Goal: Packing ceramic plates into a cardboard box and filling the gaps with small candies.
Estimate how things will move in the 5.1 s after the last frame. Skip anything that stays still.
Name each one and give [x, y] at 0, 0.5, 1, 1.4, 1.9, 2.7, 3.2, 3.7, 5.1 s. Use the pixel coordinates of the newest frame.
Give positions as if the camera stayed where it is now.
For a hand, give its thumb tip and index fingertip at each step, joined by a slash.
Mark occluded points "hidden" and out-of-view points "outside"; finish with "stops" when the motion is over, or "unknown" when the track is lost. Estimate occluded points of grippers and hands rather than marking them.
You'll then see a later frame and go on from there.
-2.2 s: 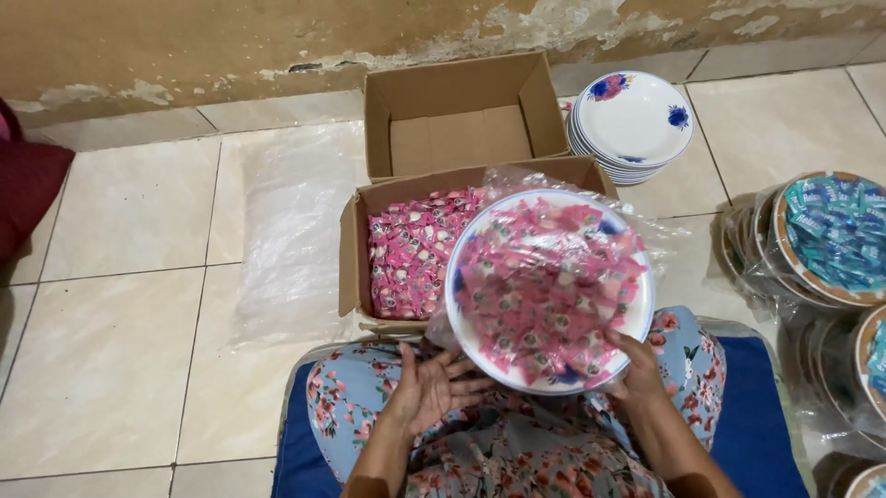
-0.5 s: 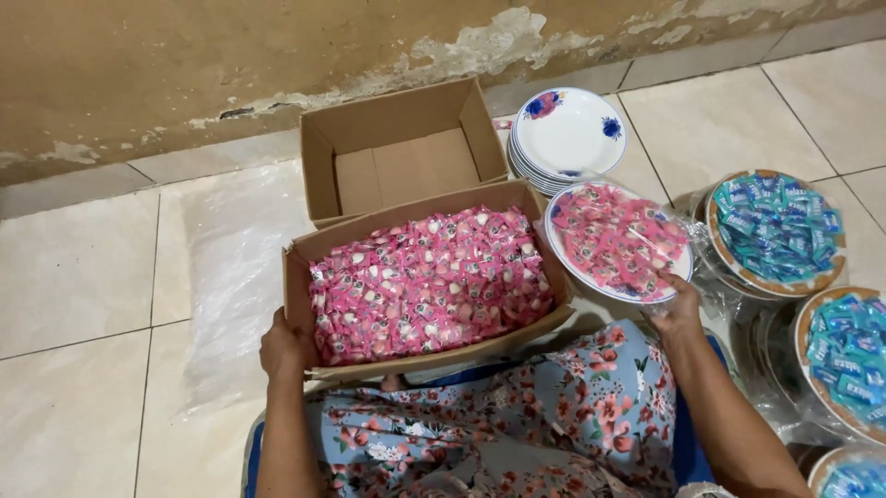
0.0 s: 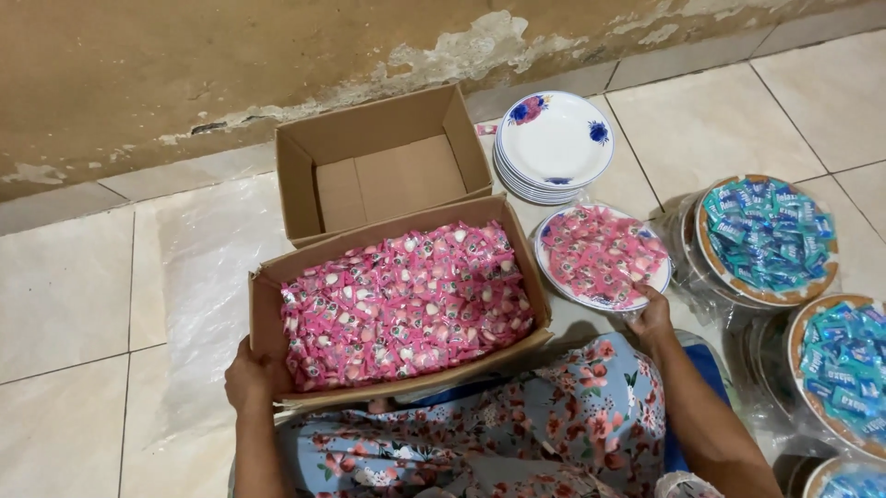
white plate with blue flowers: [555, 140] [555, 140] [555, 140] [555, 140] [554, 137] [603, 213] [584, 240] [556, 257] [472, 382]
clear plastic bag: [215, 304] [215, 304] [215, 304] [215, 304] [215, 304] [215, 304] [215, 304] [214, 309] [395, 277]
left hand: [262, 362]/[252, 337] [265, 359]/[252, 334] [276, 352]/[252, 336] [270, 356]/[253, 334] [268, 355]/[256, 333] [242, 354]/[200, 355] [219, 363]/[187, 328] [208, 355]/[214, 341] [369, 329]/[340, 300]
right hand: [634, 285]/[637, 284] [626, 287]/[622, 283] [625, 284]/[623, 301] [591, 210]/[594, 199] [570, 168]/[578, 175] [647, 260]/[661, 221] [627, 292]/[639, 258] [608, 315]/[619, 270] [539, 408]/[532, 378]

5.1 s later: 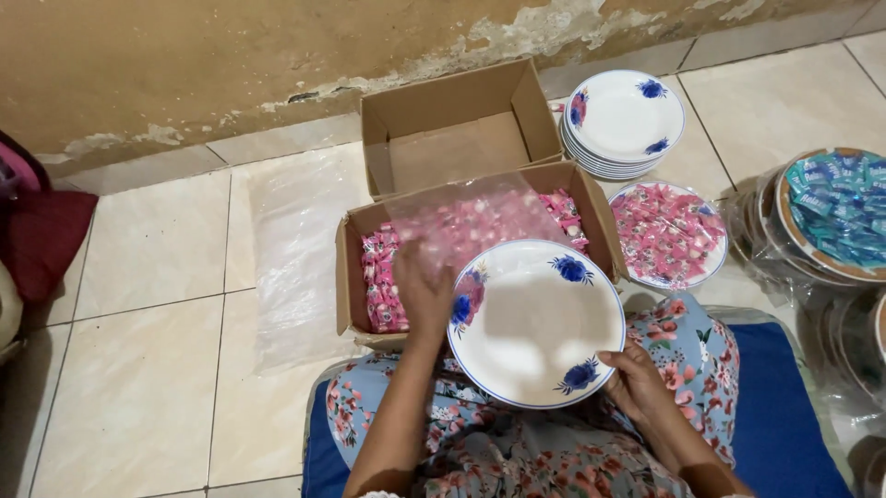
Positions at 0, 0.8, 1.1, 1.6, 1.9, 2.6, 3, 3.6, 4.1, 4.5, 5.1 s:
white plate with blue flowers: [536, 324] [530, 312] [529, 295] [516, 304] [508, 308] [481, 304] stops
clear plastic bag: [473, 221] [460, 224] [453, 221] [453, 221] [473, 210] [506, 367] [512, 384] [508, 372] [502, 366] [504, 358] [500, 349]
left hand: [448, 265]/[424, 237] [449, 283]/[454, 274] [482, 318]/[486, 309] [478, 346]/[477, 337] [455, 327]/[462, 332] [443, 402]/[469, 428] [443, 440]/[457, 472] [466, 451]/[436, 407] [439, 411]/[415, 384] [450, 395]/[455, 409] [441, 382]/[428, 378]
right hand: [598, 355]/[591, 329] [587, 346]/[583, 321] [571, 336]/[569, 313] [619, 279]/[617, 264] [584, 290]/[575, 288] [602, 378]/[599, 369] [620, 409]/[618, 399] [613, 380]/[617, 373] [588, 396]/[587, 395] [597, 328]/[596, 335] [595, 361]/[588, 346]

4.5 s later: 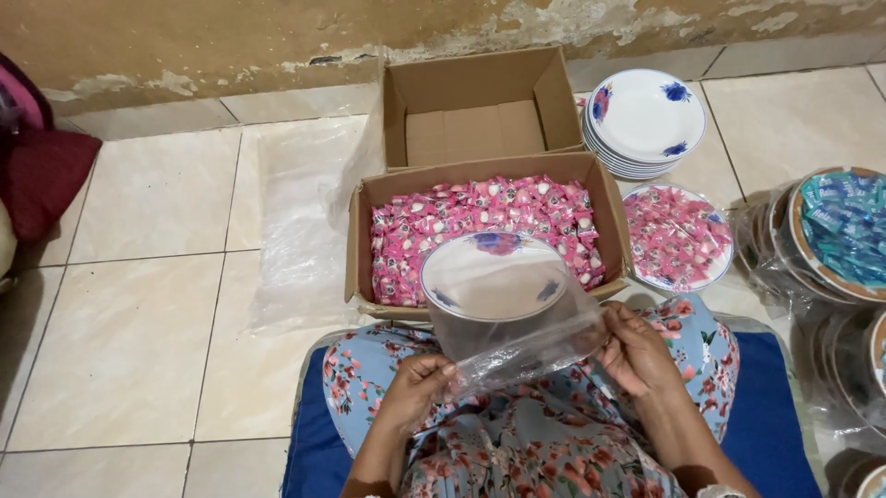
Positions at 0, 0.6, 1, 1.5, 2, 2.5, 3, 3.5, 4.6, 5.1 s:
clear plastic bag: [509, 336] [507, 327] [512, 330] [507, 334] [504, 325] [508, 321] [505, 319] stops
left hand: [455, 367]/[458, 380] [447, 352]/[435, 346] [439, 367]/[441, 358] [433, 331]/[431, 328] [414, 328]/[415, 336] [450, 355]/[442, 334] [424, 339]/[413, 318] [437, 340]/[446, 354] [430, 329]/[426, 327] [429, 318]/[424, 308]
right hand: [606, 314]/[605, 321] [601, 346]/[596, 331] [619, 339]/[603, 334] [588, 355]/[580, 351] [592, 314]/[584, 298] [587, 309]/[605, 284] [595, 347]/[591, 340] [579, 296]/[580, 289] [577, 325]/[591, 286] [576, 332]/[572, 323]

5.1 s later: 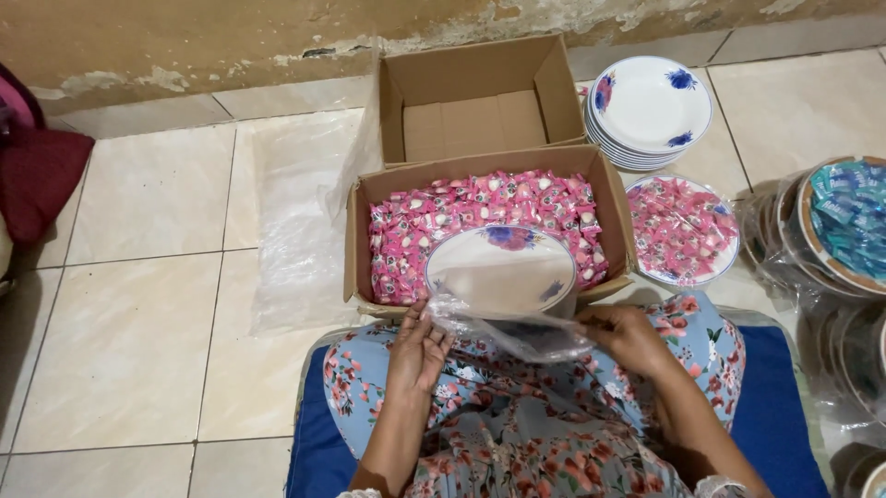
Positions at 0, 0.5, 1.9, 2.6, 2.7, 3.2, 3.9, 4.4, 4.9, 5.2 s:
clear plastic bag: [503, 313] [509, 299] [500, 309] [501, 277] [502, 277] [501, 298] [500, 280] [501, 298] [496, 274] [495, 270]
left hand: [429, 317]/[424, 306] [443, 317]/[450, 323] [431, 315]/[435, 306] [422, 284]/[417, 272] [420, 287]/[418, 276] [438, 303]/[440, 302] [429, 278]/[427, 279] [445, 322]/[434, 315] [426, 280]/[427, 280] [428, 285]/[435, 299]
right hand: [578, 330]/[574, 321] [590, 270]/[597, 256] [569, 304]/[573, 299] [588, 257]/[585, 241] [588, 258]/[584, 243] [561, 290]/[569, 278] [575, 248]/[577, 241] [565, 307]/[576, 268] [570, 268]/[583, 243] [572, 275]/[562, 257]

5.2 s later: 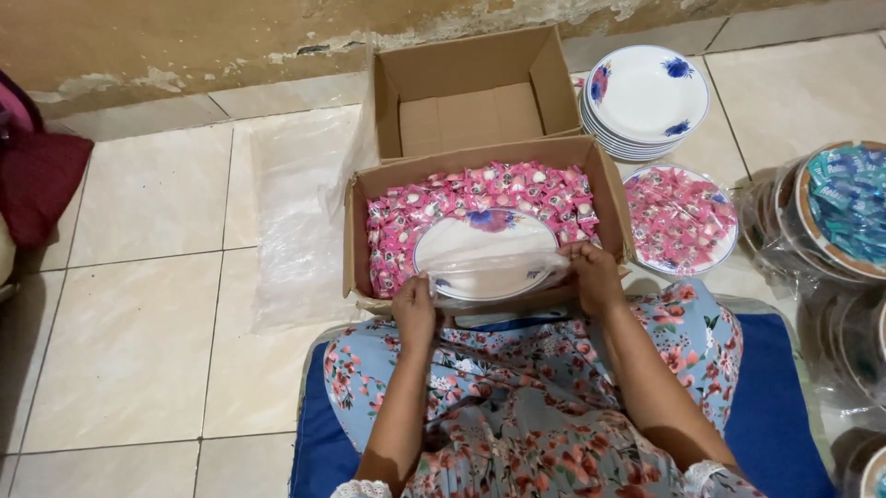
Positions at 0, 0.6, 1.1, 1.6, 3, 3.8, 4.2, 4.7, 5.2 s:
white plate with blue flowers: [487, 255] [486, 255] [485, 255] [486, 257] [488, 221] stops
clear plastic bag: [491, 263] [489, 257] [488, 262] [488, 257] [487, 214] stops
left hand: [425, 279]/[432, 292] [422, 263]/[431, 273] [442, 298]/[417, 279] [448, 300]/[413, 250] [447, 255]/[461, 232] [418, 275]/[420, 276] [409, 271]/[412, 260] [409, 262]/[407, 250] [420, 244]/[413, 225]
right hand: [569, 266]/[558, 248] [560, 239]/[555, 258] [557, 280]/[562, 253] [551, 262]/[549, 225] [518, 253]/[507, 221] [572, 262]/[573, 260] [578, 240]/[564, 220] [573, 242]/[571, 210] [581, 231]/[581, 191]

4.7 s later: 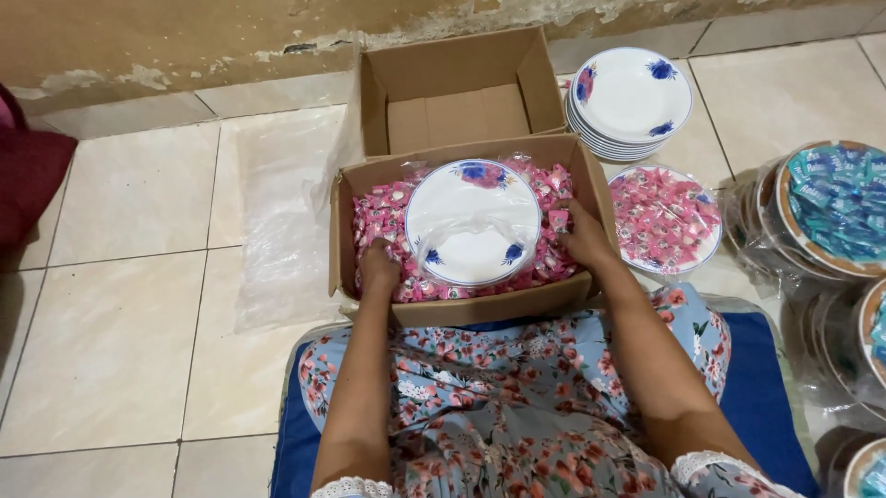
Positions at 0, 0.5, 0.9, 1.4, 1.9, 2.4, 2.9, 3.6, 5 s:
few pink wrapped candies: hidden [403, 255] [464, 250] stops
pink wrapped candy: [559, 220] [561, 224] [557, 225] [493, 251] stops
left hand: [394, 262]/[392, 251] [403, 243]/[396, 224] [457, 265]/[465, 231] [433, 251]/[444, 231] [415, 286]/[415, 270] [393, 277]/[399, 267] [386, 263]/[368, 239] [441, 257]/[426, 229] [418, 267]/[394, 232]
right hand: [556, 242]/[554, 211] [563, 231]/[563, 191] [565, 238]/[554, 201] [539, 239]/[522, 211] [545, 262]/[538, 249] [556, 244]/[546, 215] [559, 230]/[554, 202] [569, 233]/[556, 201] [549, 270]/[542, 247]

